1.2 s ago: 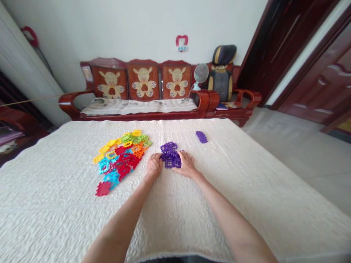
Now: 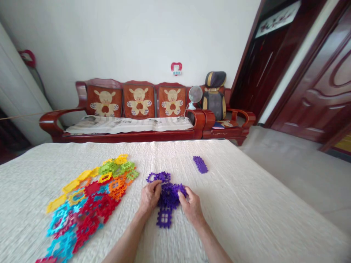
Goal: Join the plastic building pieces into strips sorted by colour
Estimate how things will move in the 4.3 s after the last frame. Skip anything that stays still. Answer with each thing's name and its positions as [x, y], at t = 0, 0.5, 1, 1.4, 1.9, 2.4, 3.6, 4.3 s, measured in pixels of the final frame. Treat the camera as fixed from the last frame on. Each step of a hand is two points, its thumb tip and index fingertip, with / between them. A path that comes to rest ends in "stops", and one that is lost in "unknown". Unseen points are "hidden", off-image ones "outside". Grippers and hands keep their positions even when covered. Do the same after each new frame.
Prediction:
purple square building piece: [182, 191] [183, 188] [182, 190] [183, 189] [182, 190] [181, 191] [192, 189] [204, 169]
left hand: [158, 185]/[162, 182] [158, 185]/[162, 182] [165, 186]/[166, 182] [166, 189]/[168, 186] [165, 188]/[168, 186] [169, 192]/[169, 188] [168, 191]/[168, 191] [168, 190]/[168, 192]
right hand: [179, 192]/[177, 190] [181, 193]/[183, 182] [181, 192]/[181, 182] [184, 189]/[183, 182] [184, 189]/[182, 182] [182, 190]/[179, 189] [190, 193]/[193, 182] [202, 173]/[206, 166]

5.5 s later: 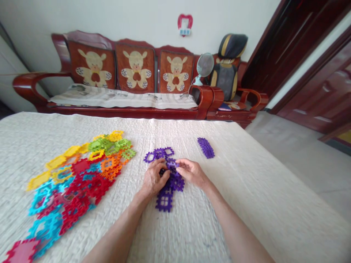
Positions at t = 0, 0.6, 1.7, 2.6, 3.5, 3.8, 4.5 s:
purple open frame piece: [173, 165] [190, 163] [211, 153] hidden hidden hidden hidden
purple open frame piece: [169, 151] [169, 151] [169, 151] [169, 151] [172, 150] [185, 157] [190, 162]
left hand: [167, 170]/[167, 169] [168, 170]/[168, 170] [168, 170]/[168, 170] [161, 163]/[160, 154] [160, 164]/[162, 158] stops
right hand: [177, 168]/[175, 163] [193, 158]/[189, 157] [207, 156]/[214, 148] [177, 165]/[175, 154] [174, 153]/[172, 152] [190, 159]/[187, 157] [194, 162]/[193, 158]

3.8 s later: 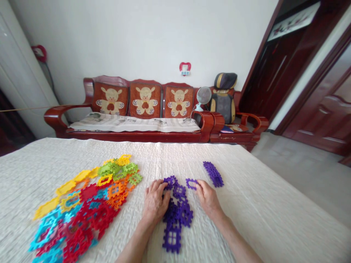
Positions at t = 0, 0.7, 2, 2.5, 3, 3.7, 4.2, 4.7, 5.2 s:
purple open frame piece: [192, 183] [197, 189] [200, 196] [198, 191] [220, 183] hidden hidden hidden hidden
purple window piece: [179, 191] [179, 191] [179, 191] [179, 191] [179, 191] [179, 191] [179, 192] [192, 190] [196, 195]
left hand: [166, 191]/[168, 184] [166, 191]/[167, 185] [165, 191]/[167, 185] [166, 191]/[167, 185] [166, 191]/[167, 185] [157, 186]/[162, 182] [159, 189]/[164, 184] stops
right hand: [197, 185]/[194, 183] [201, 189]/[200, 185] [200, 200]/[197, 191] [197, 197]/[197, 182] [217, 185]/[223, 176] [208, 185]/[206, 176] [183, 196]/[182, 186] [200, 192]/[193, 183] [197, 201]/[191, 187]

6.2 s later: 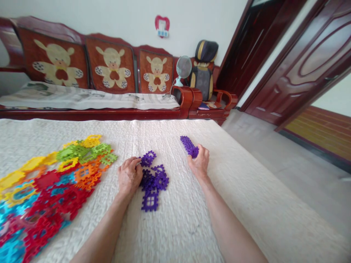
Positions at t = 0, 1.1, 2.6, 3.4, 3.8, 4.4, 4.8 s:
purple window piece: [149, 157] [149, 157] [154, 160] [178, 173] [178, 175] [185, 165] [196, 155]
right hand: [191, 155]/[197, 144] [162, 169]/[161, 163] [158, 160]/[158, 159] [180, 178]/[178, 164] [181, 175]/[178, 164] [185, 169]/[187, 158] [193, 157]/[198, 149]

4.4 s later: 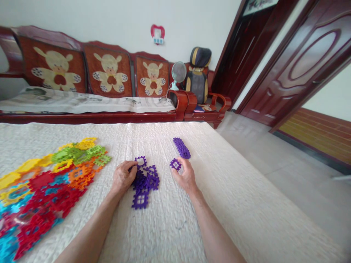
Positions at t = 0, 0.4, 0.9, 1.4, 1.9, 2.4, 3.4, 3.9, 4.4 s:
purple window piece: [175, 164] [187, 155] [187, 156] hidden hidden hidden hidden hidden hidden
purple round-hole piece: [140, 161] [140, 161] [140, 161] [140, 161] [153, 167] [155, 167] [183, 156] [187, 156] [187, 157]
left hand: [136, 166]/[138, 164] [136, 166]/[138, 164] [136, 166]/[139, 165] [137, 166]/[142, 165] [143, 172]/[149, 172] [137, 166]/[141, 164] stops
right hand: [175, 168]/[177, 157] [184, 158]/[189, 149] [183, 158]/[189, 150] [173, 161]/[170, 155] [159, 170]/[156, 161] [158, 171]/[156, 162] [179, 158]/[186, 148] [184, 159]/[191, 150] [183, 159]/[190, 150]

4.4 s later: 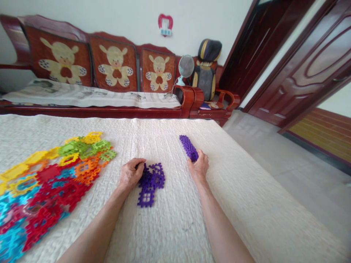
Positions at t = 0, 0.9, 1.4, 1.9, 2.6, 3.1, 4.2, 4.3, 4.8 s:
pile of purple building pieces: [151, 179] [147, 182] [151, 172] [156, 166] stops
purple round-hole piece: hidden hidden hidden hidden [143, 157] [151, 163] [183, 170] [184, 169] [192, 161]
left hand: [143, 164]/[146, 162] [130, 159]/[135, 154] [137, 160]/[143, 157] [149, 169]/[152, 160] [140, 155]/[141, 156] [146, 162]/[150, 159] [138, 158]/[140, 155] stops
right hand: [190, 158]/[197, 149] [147, 197]/[144, 174] [152, 183]/[151, 164] [159, 170]/[163, 153] [159, 171]/[161, 154] [160, 168]/[158, 157] [186, 174]/[189, 164] [183, 175]/[185, 164] [190, 167]/[195, 156]

